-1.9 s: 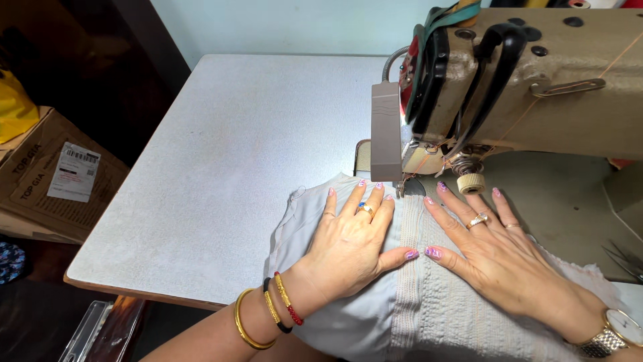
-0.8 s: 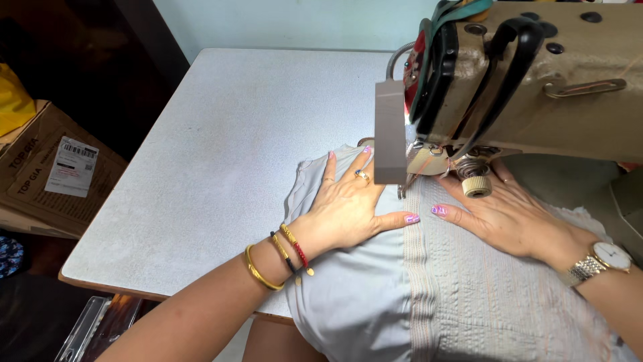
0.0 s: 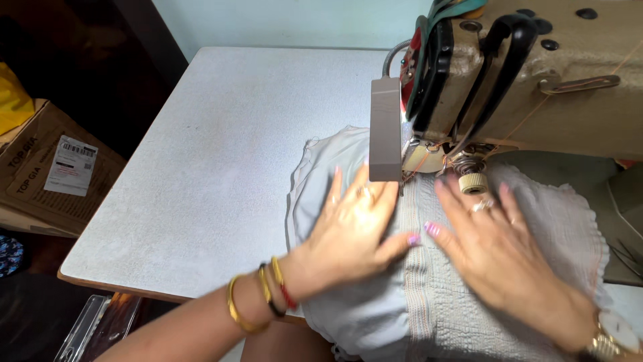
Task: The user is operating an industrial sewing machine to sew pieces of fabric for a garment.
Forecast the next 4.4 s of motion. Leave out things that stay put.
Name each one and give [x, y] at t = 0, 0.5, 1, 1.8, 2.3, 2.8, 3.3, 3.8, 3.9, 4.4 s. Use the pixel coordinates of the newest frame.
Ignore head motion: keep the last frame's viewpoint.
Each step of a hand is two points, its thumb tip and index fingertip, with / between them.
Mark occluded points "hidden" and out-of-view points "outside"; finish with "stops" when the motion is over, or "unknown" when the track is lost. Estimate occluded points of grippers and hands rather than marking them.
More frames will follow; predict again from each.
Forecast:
light grey smocked fabric garment piece: [427, 261] [425, 264] [424, 256] [427, 239] [424, 235] [423, 238] [423, 232] [423, 225] [423, 222] [423, 216]
left hand: [415, 239]/[397, 177] [411, 265]/[387, 190] [407, 242]/[402, 163] [405, 211]/[411, 136] [399, 199]/[399, 128] [411, 256]/[394, 195] [409, 248]/[395, 178] [405, 229]/[409, 155] [406, 226]/[407, 152] [401, 206]/[411, 135]
right hand: [431, 230]/[439, 187] [432, 239]/[437, 189] [430, 216]/[439, 177] [433, 184]/[438, 161] [440, 171]/[436, 142] [428, 231]/[437, 184] [429, 214]/[440, 175] [431, 198]/[440, 171] [431, 194]/[437, 169] [433, 174]/[438, 135]

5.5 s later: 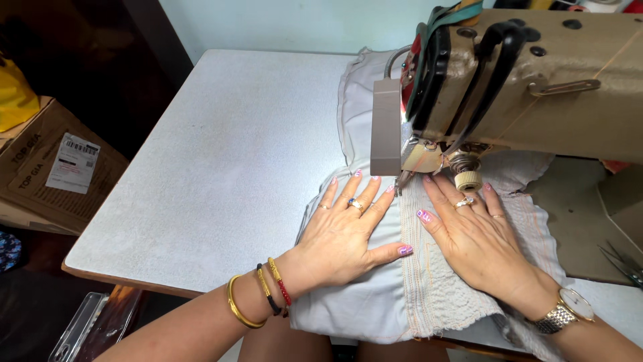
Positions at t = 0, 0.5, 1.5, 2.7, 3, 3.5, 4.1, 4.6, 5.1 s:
light grey smocked fabric garment piece: [417, 216] [418, 207] [417, 189] [412, 181] [411, 172] [404, 150] [385, 124] [309, 173] [312, 240]
left hand: [406, 251]/[392, 190] [406, 231]/[399, 173] [409, 210]/[410, 153] [390, 198]/[396, 164] [389, 186]/[397, 157] [388, 161]/[392, 144] [373, 135]/[371, 125] [347, 213]/[317, 217] [364, 236]/[355, 202]
right hand: [426, 221]/[426, 181] [427, 202]/[428, 182] [415, 171]/[430, 165] [420, 185]/[429, 175] [412, 169]/[427, 173] [413, 158]/[430, 154] [451, 170]/[459, 183] [451, 170]/[470, 181] [423, 232]/[457, 201]

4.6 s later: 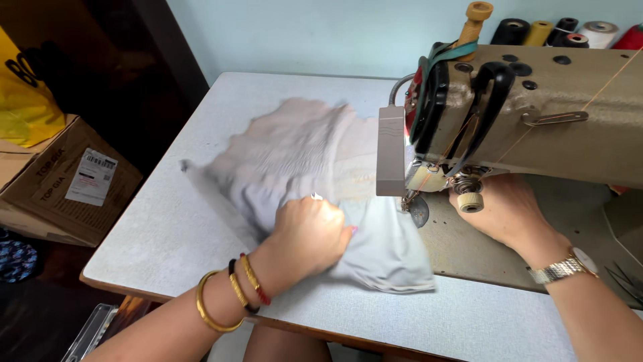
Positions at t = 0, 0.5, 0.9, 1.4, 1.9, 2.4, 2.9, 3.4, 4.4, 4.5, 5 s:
light grey smocked fabric garment piece: [316, 191] [319, 257] [316, 270] [361, 284] [364, 282] [368, 276] [369, 269] [371, 273] [375, 254] stops
left hand: [353, 230]/[324, 234] [370, 254]/[361, 220] [385, 276]/[392, 218] [411, 279]/[393, 217] [415, 261]/[393, 201] [417, 235]/[390, 196] [410, 240]/[403, 179] [406, 268]/[394, 194] [419, 232]/[397, 172] [417, 227]/[397, 171] [404, 278]/[394, 203]
right hand: [455, 190]/[474, 200] [428, 251]/[462, 220] [400, 288]/[422, 239] [431, 290]/[431, 237] [438, 269]/[432, 221] [447, 240]/[437, 201] [438, 225]/[437, 198] [419, 258]/[428, 211] [419, 202]/[430, 192] [417, 199]/[433, 194] [418, 270]/[426, 221]

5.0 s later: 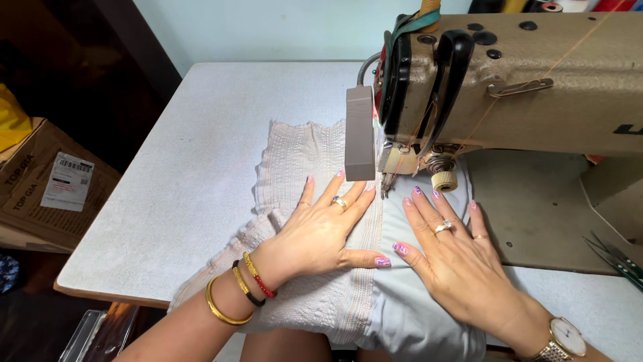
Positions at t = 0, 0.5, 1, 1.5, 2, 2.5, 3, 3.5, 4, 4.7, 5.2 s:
light grey smocked fabric garment piece: [360, 239] [361, 235] [362, 229] [365, 227] [363, 224] [363, 226] [364, 221] [366, 214] [366, 205] [368, 203] [368, 198]
left hand: [385, 262]/[373, 187] [386, 254]/[372, 180] [389, 234]/[379, 164] [394, 215]/[378, 160] [394, 202]/[378, 153] [387, 260]/[373, 196] [386, 244]/[374, 179] [385, 226]/[380, 172] [392, 203]/[376, 164] [384, 254]/[375, 200] [387, 238]/[374, 184]
right hand: [400, 253]/[406, 203] [402, 240]/[407, 192] [406, 220]/[406, 177] [401, 196]/[405, 172] [401, 178]/[415, 174] [400, 245]/[402, 196] [409, 223]/[403, 182] [410, 202]/[402, 169] [400, 173]/[411, 175] [401, 243]/[405, 196] [405, 223]/[404, 182]

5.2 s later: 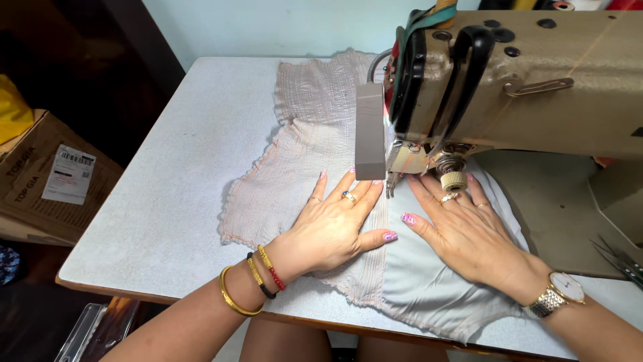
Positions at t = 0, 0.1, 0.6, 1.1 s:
light grey smocked fabric garment piece: [374, 196] [375, 193] [373, 180] [371, 171]
left hand: [392, 237]/[380, 182] [394, 233]/[383, 177] [397, 206]/[388, 160] [390, 212]/[389, 169]
right hand: [410, 222]/[411, 180] [411, 218]/[410, 177] [406, 190]/[411, 172] [412, 198]/[420, 189]

